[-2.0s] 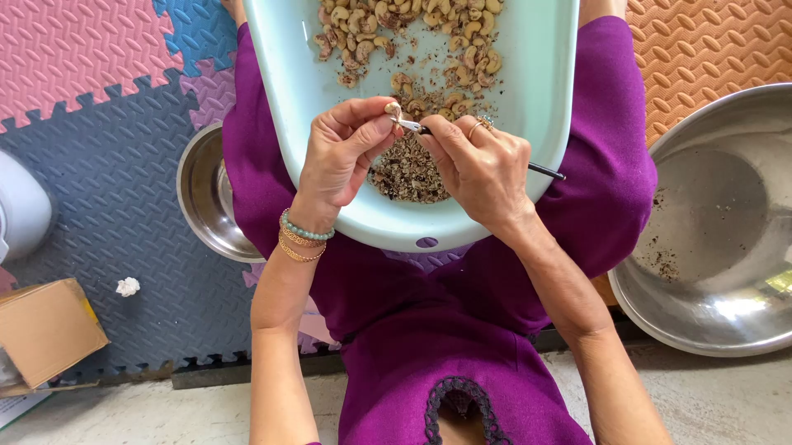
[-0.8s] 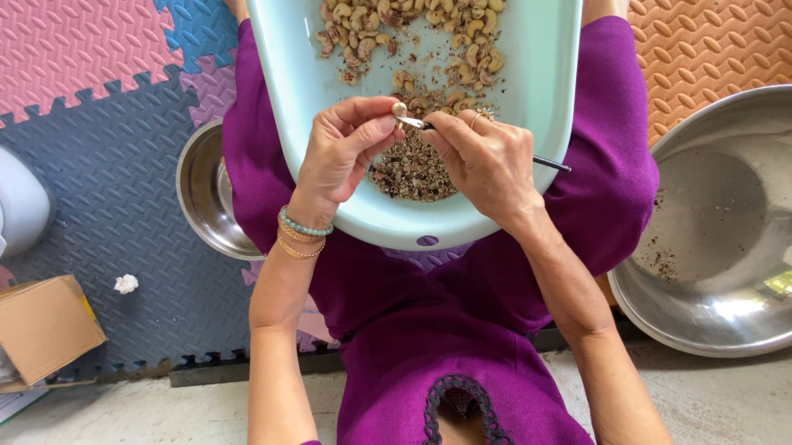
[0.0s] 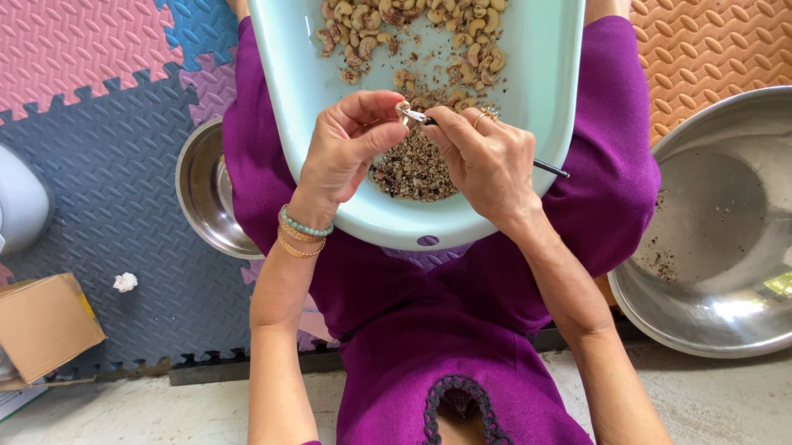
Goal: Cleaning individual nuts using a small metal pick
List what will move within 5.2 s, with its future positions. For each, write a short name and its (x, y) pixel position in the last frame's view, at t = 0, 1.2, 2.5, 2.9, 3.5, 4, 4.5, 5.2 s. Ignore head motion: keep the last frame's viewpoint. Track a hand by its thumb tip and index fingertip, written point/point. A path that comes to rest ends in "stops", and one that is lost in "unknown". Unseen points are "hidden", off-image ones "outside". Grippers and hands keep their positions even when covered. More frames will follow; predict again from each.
cashew nut: (403, 110) (416, 120) (402, 109) (401, 109) (399, 106) (398, 115) (396, 131) (396, 152)
left hand: (401, 127)/(397, 99) (418, 139)/(411, 109) (389, 118)/(397, 97) (390, 116)/(396, 99) (389, 109)/(391, 95) (386, 117)/(392, 105) (383, 130)/(389, 117) (387, 150)/(394, 138)
right hand: (433, 126)/(428, 116) (434, 120)/(430, 117) (433, 126)/(428, 118) (432, 126)/(428, 118) (431, 130)/(428, 122) (430, 132)/(427, 124) (429, 135)/(426, 127) (421, 137)/(419, 133)

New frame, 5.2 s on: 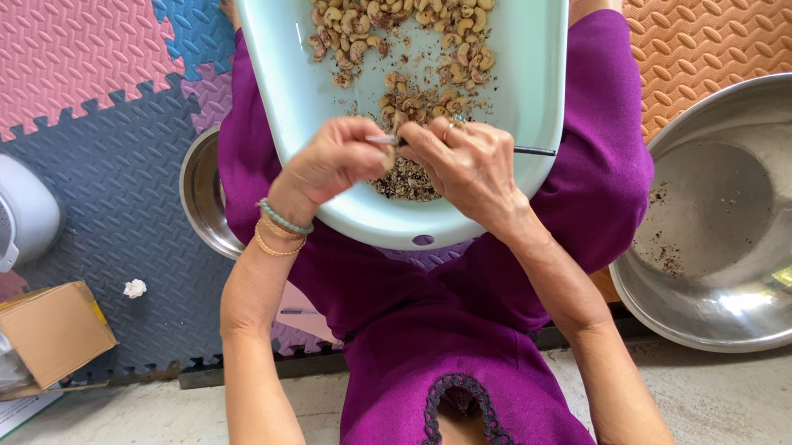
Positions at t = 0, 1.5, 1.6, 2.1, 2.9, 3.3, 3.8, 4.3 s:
small black-handled metal pick knife: (462, 146) (473, 126) (480, 131) (470, 145) (476, 141) (475, 133) (463, 142) (467, 140)
cashew nut: (387, 153) (403, 131) (393, 117) (389, 112) (385, 110) (388, 117) (404, 112) (396, 105)
left hand: (379, 151)/(385, 140) (394, 133)/(400, 121) (382, 125)/(387, 112) (375, 118)/(382, 103) (370, 116)/(379, 100) (373, 119)/(382, 104) (389, 121)/(399, 106) (377, 108)/(392, 104)
right hand: (409, 138)/(407, 134) (425, 115)/(420, 104) (431, 119)/(427, 110) (421, 133)/(417, 123) (423, 118)/(414, 109) (428, 109)/(416, 93) (414, 124)/(410, 114) (423, 119)/(413, 102)

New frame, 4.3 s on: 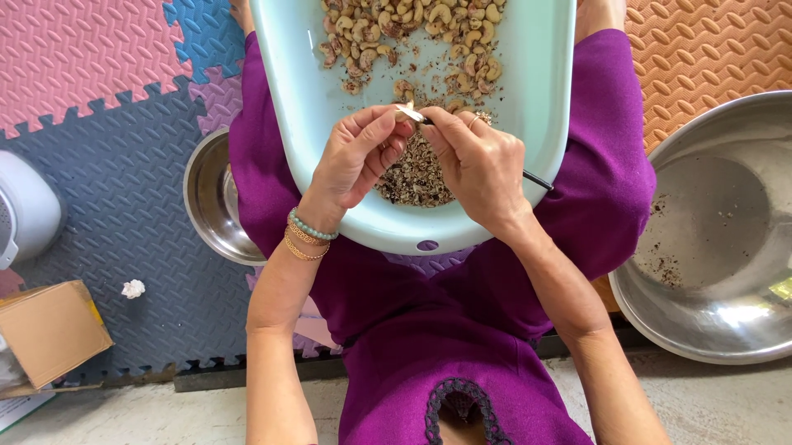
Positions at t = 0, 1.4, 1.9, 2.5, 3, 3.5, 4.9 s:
cashew nut: (405, 111) (201, 164) hidden hidden hidden hidden hidden
left hand: (386, 114)/(401, 111) (200, 178)/(186, 166) (282, 144)/(285, 132) (393, 116)/(400, 104) (388, 131)/(395, 120) (396, 115)/(403, 94) (405, 143)/(407, 110)
right hand: (431, 125)/(423, 108) (442, 111)/(443, 97) (442, 115)/(437, 106) (444, 117)/(439, 111) (440, 120)/(437, 111) (442, 132)/(432, 121) (440, 144)/(428, 136)

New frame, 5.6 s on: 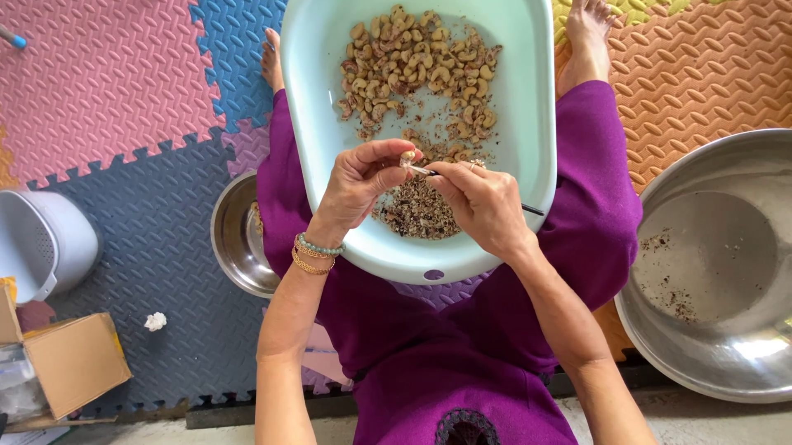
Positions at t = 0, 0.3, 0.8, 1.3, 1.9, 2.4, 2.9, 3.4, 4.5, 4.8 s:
small black-handled metal pick knife: (473, 189) (474, 190) (475, 183) (468, 182) (469, 176) (472, 179) (466, 175) (474, 191) stops
right hand: (437, 177)/(428, 169) (437, 179)/(428, 172) (433, 170)/(428, 161) (423, 172)/(422, 157) (428, 158)/(423, 150) (436, 162)/(427, 148) (427, 160)/(423, 148) (432, 178)/(423, 174) stops

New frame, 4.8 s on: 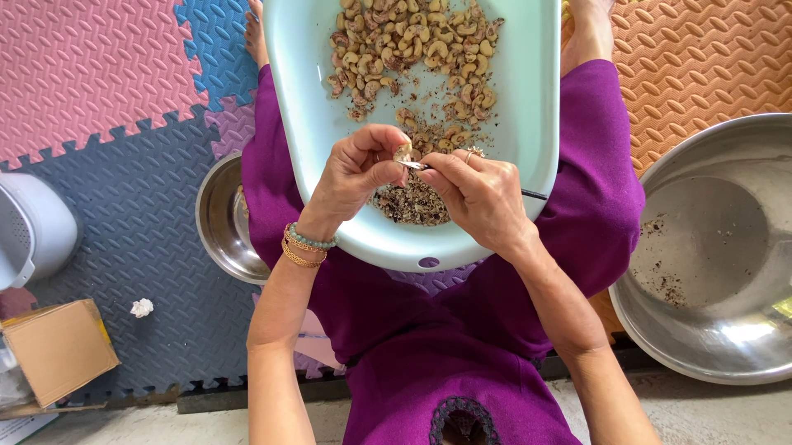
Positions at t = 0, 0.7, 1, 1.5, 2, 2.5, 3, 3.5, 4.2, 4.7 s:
small black-handled metal pick knife: (474, 179) (473, 172) (471, 173) (479, 169) (473, 170) (471, 156) (469, 156) (475, 172) (470, 167) (470, 164)
cashew nut: (402, 152) (400, 138) (404, 141) (406, 136) (407, 136) (420, 150) (417, 149) (407, 131) (407, 126) (400, 121)
left hand: (402, 169)/(404, 144) (402, 155)/(397, 130) (405, 159)/(397, 135) (408, 153)/(397, 132) (409, 152)/(399, 133) (418, 164)/(409, 147) (408, 155)/(410, 142) (395, 139)/(400, 123) (392, 135)/(395, 121) (388, 132)/(388, 119)
right hand: (429, 168)/(421, 165) (431, 161)/(425, 152) (428, 161)/(422, 154) (436, 154)/(430, 141) (432, 154)/(428, 143) (433, 133)/(429, 124) (425, 143)/(422, 137) (438, 153)/(428, 142) (427, 149)/(427, 136) (423, 140)/(426, 130)

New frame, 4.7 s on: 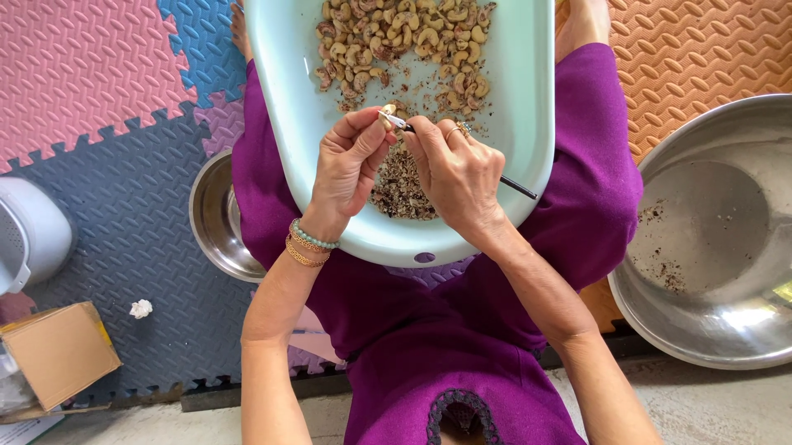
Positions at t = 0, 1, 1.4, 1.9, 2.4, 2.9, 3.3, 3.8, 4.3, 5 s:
small black-handled metal pick knife: (458, 155) (459, 157) (460, 151) (457, 145) (457, 148) (458, 155) (459, 159) (464, 160) (468, 173) (469, 164)
cashew nut: (387, 114) (391, 118) (393, 131) (406, 138) (402, 137) (399, 144) (397, 156) (394, 154) (389, 147) (388, 148)
left hand: (376, 126)/(375, 112) (378, 126)/(383, 113) (381, 130)/(386, 120) (393, 143)/(400, 130) (395, 143)/(400, 121) (409, 162)/(404, 129) (397, 167)/(398, 146) (394, 172)/(392, 146) (388, 165)/(384, 135) (390, 162)/(388, 136)
right hand: (409, 132)/(412, 122) (414, 137)/(412, 127) (416, 132)/(411, 118) (417, 129)/(416, 127) (414, 135)/(414, 132) (415, 139)/(415, 144) (418, 149)/(414, 152) (417, 153)/(413, 146) (427, 163)/(417, 158) (419, 158)/(415, 151)

